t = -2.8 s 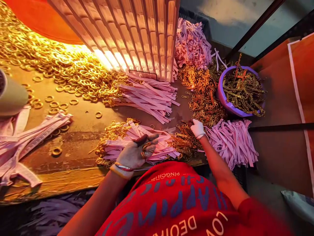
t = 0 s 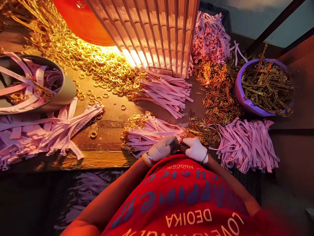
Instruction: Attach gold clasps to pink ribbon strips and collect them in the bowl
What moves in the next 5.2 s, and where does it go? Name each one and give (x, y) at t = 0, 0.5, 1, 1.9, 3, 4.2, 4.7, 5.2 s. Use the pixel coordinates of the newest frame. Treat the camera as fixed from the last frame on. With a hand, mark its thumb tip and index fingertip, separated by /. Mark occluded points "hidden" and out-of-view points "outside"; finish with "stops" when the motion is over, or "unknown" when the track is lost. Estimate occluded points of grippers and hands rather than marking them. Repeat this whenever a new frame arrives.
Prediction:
pink ribbon strip: hidden (168, 105) (162, 106) (167, 125) (168, 124) hidden hidden hidden
gold clasp: hidden hidden hidden hidden hidden (179, 142) (186, 135) (182, 134)
handful of gold rings: hidden hidden hidden hidden (157, 141) (172, 156) hidden hidden
left hand: (180, 145)/(176, 146) (176, 118)/(176, 117) (175, 119)/(175, 118) (178, 138)/(175, 143) (160, 121)/(168, 129) (182, 142)/(181, 146) (182, 143)/(181, 133) (182, 141)/(177, 140)

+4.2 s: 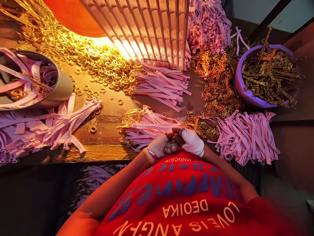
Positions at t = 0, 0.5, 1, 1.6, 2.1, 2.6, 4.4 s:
pink ribbon strip: hidden hidden hidden hidden (165, 93) (164, 101) (166, 128)
gold clasp: (176, 135) (182, 128) (178, 126) (179, 132) (191, 123) (186, 123) (183, 133)
left hand: (179, 135)/(178, 139) (178, 135)/(178, 126) (177, 133)/(173, 133) (178, 134)/(176, 132) (175, 102)/(176, 99) (171, 109)/(173, 112) unknown
right hand: (176, 140)/(173, 132) (181, 132)/(179, 126) (173, 137)/(172, 127) (181, 141)/(179, 136) (189, 124)/(187, 122) (185, 126)/(181, 121) (185, 138)/(185, 135)

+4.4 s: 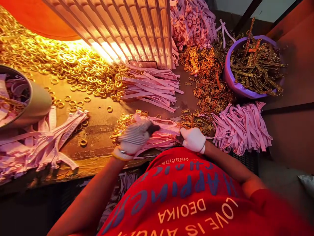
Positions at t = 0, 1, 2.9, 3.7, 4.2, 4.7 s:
pink ribbon strip: hidden hidden (158, 95) (156, 128) (161, 128) (160, 132)
gold clasp: hidden (192, 119) (185, 120) (175, 131) (174, 138) (176, 134)
right hand: (182, 138)/(182, 134) (193, 122)/(191, 122) (187, 125)/(182, 122) (179, 136)/(177, 132) (178, 144)/(177, 139) (174, 140)/(177, 136)

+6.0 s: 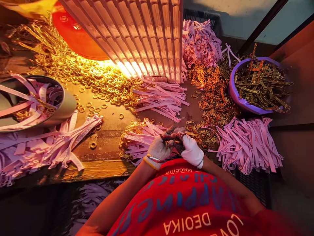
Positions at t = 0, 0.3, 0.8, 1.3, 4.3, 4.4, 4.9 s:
pink ribbon strip: hidden hidden hidden hidden (158, 142) (162, 140) (163, 136)
gold clasp: (179, 137) (185, 136) (179, 139) (178, 147) (165, 147) (171, 142) (172, 146)
left hand: (173, 136)/(174, 124) (173, 140)/(173, 132) (176, 147)/(176, 147) (178, 149)/(175, 150) (171, 158)/(173, 159) (166, 150)/(169, 155) (168, 154)/(169, 156)
right hand: (175, 146)/(172, 137) (178, 142)/(179, 135) (176, 146)/(175, 140) (180, 155)/(181, 150) (181, 168)/(170, 154) (177, 153)/(171, 144) (174, 153)/(176, 149)

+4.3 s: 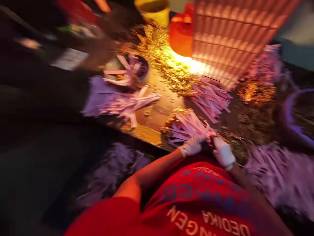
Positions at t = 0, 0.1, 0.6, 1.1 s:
left hand: (213, 147)/(214, 149) (211, 139)/(210, 145) (207, 144)/(207, 146) (204, 144)/(207, 144)
right hand: (223, 159)/(214, 144) (217, 147)/(212, 138) (212, 147)/(212, 144) (213, 150)/(212, 147)

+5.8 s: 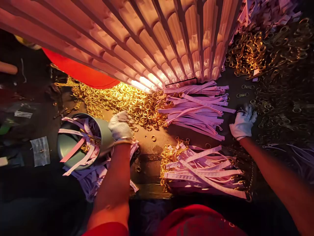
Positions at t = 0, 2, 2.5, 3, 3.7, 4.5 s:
bunch of gold rings: hidden (203, 199) (202, 222) hidden hidden hidden
bunch of gold clasps: hidden (277, 145) (256, 169) (217, 216) (225, 210) (218, 200)
right hand: (230, 123)/(239, 109) (285, 150)/(283, 142) unknown

